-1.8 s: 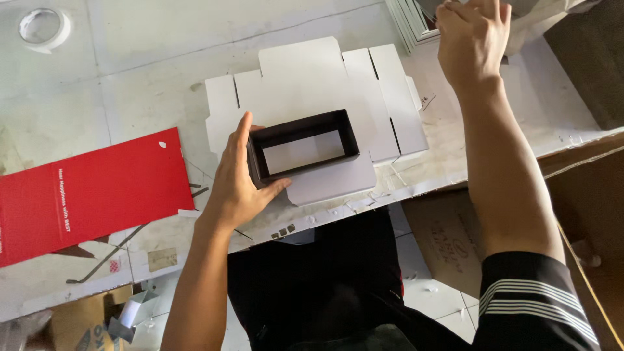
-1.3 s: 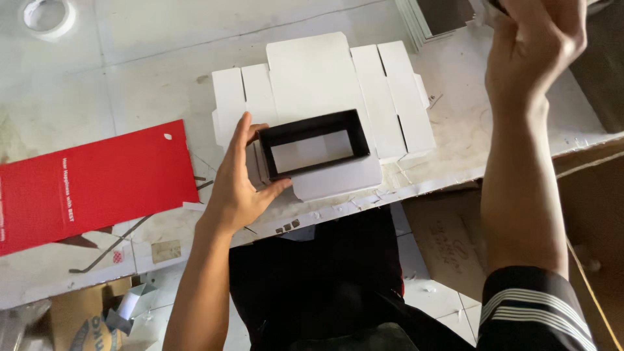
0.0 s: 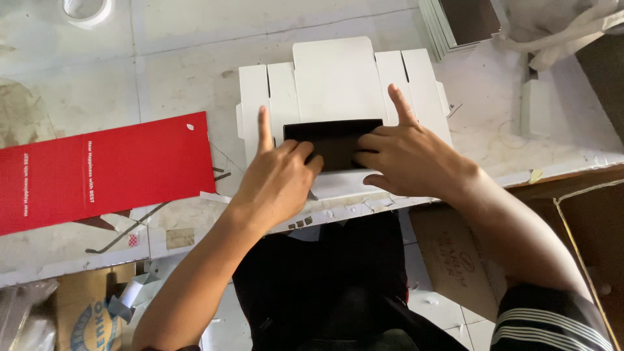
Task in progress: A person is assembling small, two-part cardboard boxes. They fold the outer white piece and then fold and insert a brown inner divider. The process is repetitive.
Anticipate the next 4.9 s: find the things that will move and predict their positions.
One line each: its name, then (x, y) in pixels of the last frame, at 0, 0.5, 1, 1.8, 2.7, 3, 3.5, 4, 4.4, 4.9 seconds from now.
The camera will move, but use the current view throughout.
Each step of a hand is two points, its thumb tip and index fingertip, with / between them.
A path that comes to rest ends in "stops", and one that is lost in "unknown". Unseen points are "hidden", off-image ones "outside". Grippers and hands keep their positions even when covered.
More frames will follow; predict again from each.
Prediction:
dark brown open box: (333, 144) (337, 143) (170, 140) (181, 141) stops
brown insert card: (337, 152) (343, 150) (164, 143) hidden hidden hidden hidden hidden hidden hidden
bunch of flat white box blanks: (339, 102) (339, 102) (339, 102) (354, 118) (524, 52) outside outside outside stops
left hand: (310, 180)/(316, 167) (313, 183)/(325, 145) (185, 182)/(131, 164) (292, 178)/(271, 157) (236, 197)/(211, 164) (250, 201)/(224, 173) (260, 202)/(238, 181) (263, 232)/(237, 209) (249, 222)/(247, 204) (244, 250)/(255, 247)
right hand: (363, 182)/(362, 160) (365, 173)/(362, 158) (457, 115)/(462, 98) (472, 79)/(466, 91) outside outside outside outside (342, 242)/(343, 240) (333, 204)/(332, 203)

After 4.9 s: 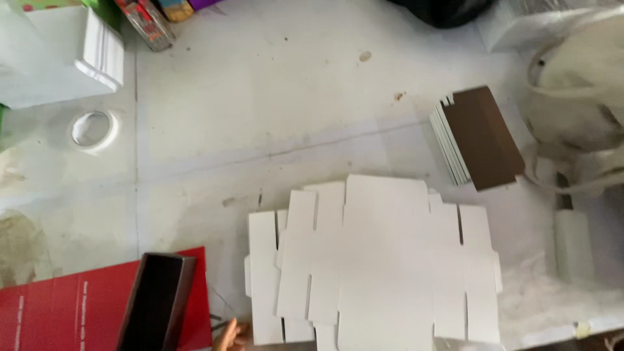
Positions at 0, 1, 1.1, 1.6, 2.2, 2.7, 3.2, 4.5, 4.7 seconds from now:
white and brown box blank: (386, 265) (386, 265) (386, 265) (344, 222) (340, 224) (334, 229) (337, 223) (331, 231) (327, 226)
left hand: (238, 327)/(251, 320) (247, 275)/(220, 247) (249, 268)/(223, 241) (256, 252)/(219, 223) outside outside outside (385, 250)/(388, 217) (387, 246)/(386, 222)
right hand: (334, 267)/(334, 265) outside/(398, 349) (461, 283)/(462, 267) (453, 219)/(465, 181) (433, 209)/(443, 187) (435, 219)/(435, 191) (434, 217)/(439, 184) (439, 222)/(422, 197) (401, 235)/(397, 213)

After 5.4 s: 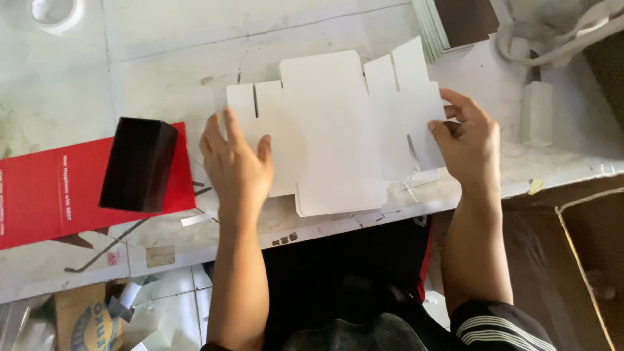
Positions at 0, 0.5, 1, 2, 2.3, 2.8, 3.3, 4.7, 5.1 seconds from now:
white and brown box blank: (331, 132) (336, 111) (355, 86) (332, 133) (337, 132) (332, 132) (328, 138) (324, 133) (323, 129)
left hand: (271, 140)/(234, 114) (252, 134)/(204, 112) (250, 114)/(209, 95) (295, 113)/(280, 94) (330, 127)/(313, 109) (258, 135)/(248, 113) (233, 140)/(202, 119) (305, 173)/(285, 141) (323, 202)/(323, 178)
right hand: (439, 127)/(447, 96) (447, 120)/(462, 93) (457, 116)/(477, 91) (428, 130)/(434, 99) (425, 130)/(433, 98) (436, 130)/(446, 95) (367, 215)/(348, 167) (359, 172)/(361, 138) (337, 188)/(332, 167)

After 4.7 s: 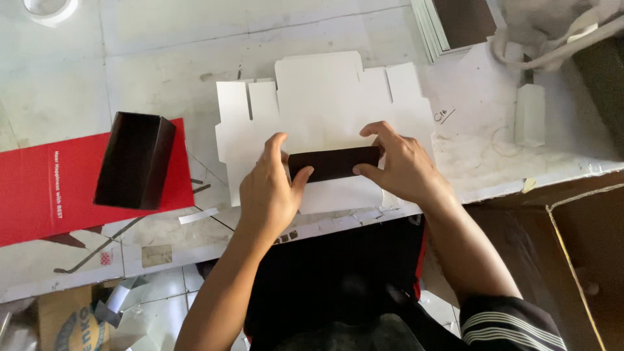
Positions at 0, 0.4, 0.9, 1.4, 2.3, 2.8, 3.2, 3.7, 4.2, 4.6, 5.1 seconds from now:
white and brown box blank: (327, 132) (325, 127) (326, 126) (324, 129) (324, 120) (325, 120) (325, 118) (337, 112) (346, 111) (338, 103) (338, 101)
left hand: (307, 171)/(288, 139) (325, 200)/(325, 176) (324, 214)/(321, 177) (330, 202)/(321, 171) (309, 144)/(318, 117) (320, 147)/(315, 111) (321, 147)/(318, 111) (317, 128)/(335, 133) (334, 163)/(337, 151) (343, 195)/(347, 177) (345, 200)/(343, 178)
right hand: (361, 171)/(362, 137) (339, 186)/(334, 165) (364, 189)/(354, 173) (343, 179)/(341, 157) (349, 141)/(349, 102) (342, 153)/(352, 83) (359, 150)/(378, 78) (503, 150)/(474, 97) (368, 172)/(366, 162) (349, 160)/(358, 121) (355, 172)/(366, 119)

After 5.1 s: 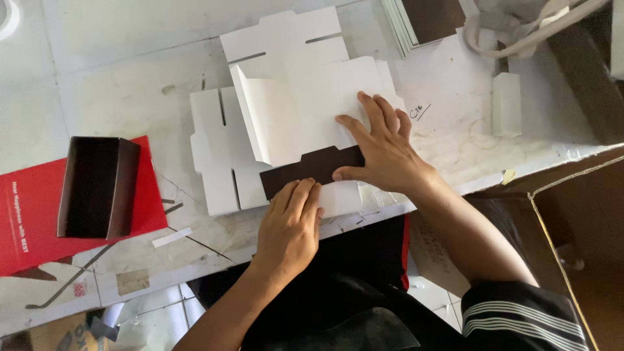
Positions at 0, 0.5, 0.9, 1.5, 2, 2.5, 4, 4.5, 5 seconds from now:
white and brown box blank: (304, 105) (302, 113) (301, 105) (300, 114) (299, 114) (299, 113) (297, 89) (307, 105) (298, 133)
left hand: (320, 208)/(316, 186) (312, 190)/(294, 160) (296, 150)/(301, 143) (340, 194)/(337, 167) (308, 186)/(310, 166) (283, 201)/(261, 197) (241, 142)/(233, 130) (178, 130)/(146, 118) (277, 207)/(285, 167)
right hand: (329, 178)/(336, 121) (331, 181)/(322, 165) (329, 135)/(331, 138) (365, 178)/(351, 139) (374, 150)/(369, 134) (333, 170)/(314, 166) (383, 123)/(403, 74) (349, 171)/(341, 168) (331, 196)/(318, 173)

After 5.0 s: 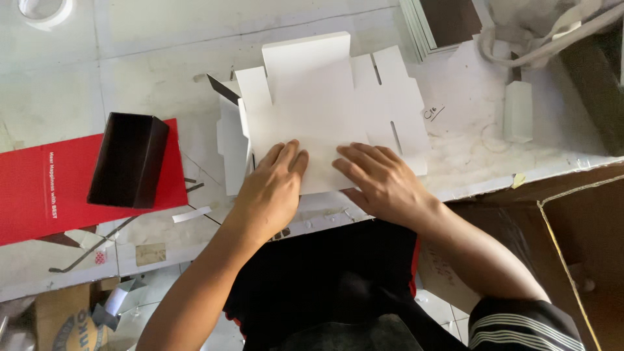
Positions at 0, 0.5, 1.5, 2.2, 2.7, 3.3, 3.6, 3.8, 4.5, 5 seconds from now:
white and brown box blank: (320, 122) (314, 105) (317, 115) (319, 117) (319, 117) (320, 117) (321, 114) (323, 113) (302, 119) (318, 114)
left hand: (295, 190)/(305, 153) (299, 137)/(276, 119) (325, 184)/(320, 162) (336, 196)/(324, 165) (322, 167)/(321, 150) (304, 142)/(309, 134) (306, 144)/(310, 133) (308, 143)/(313, 133) (288, 163)/(292, 138) (315, 143)/(337, 136)
right hand: (346, 183)/(336, 159) (366, 130)/(364, 114) (325, 161)/(346, 104) (359, 157)/(381, 102) (349, 158)/(341, 145) (353, 141)/(348, 129) (356, 135)/(348, 122) (356, 137)/(352, 120) (394, 163)/(374, 155) (400, 165)/(379, 155)

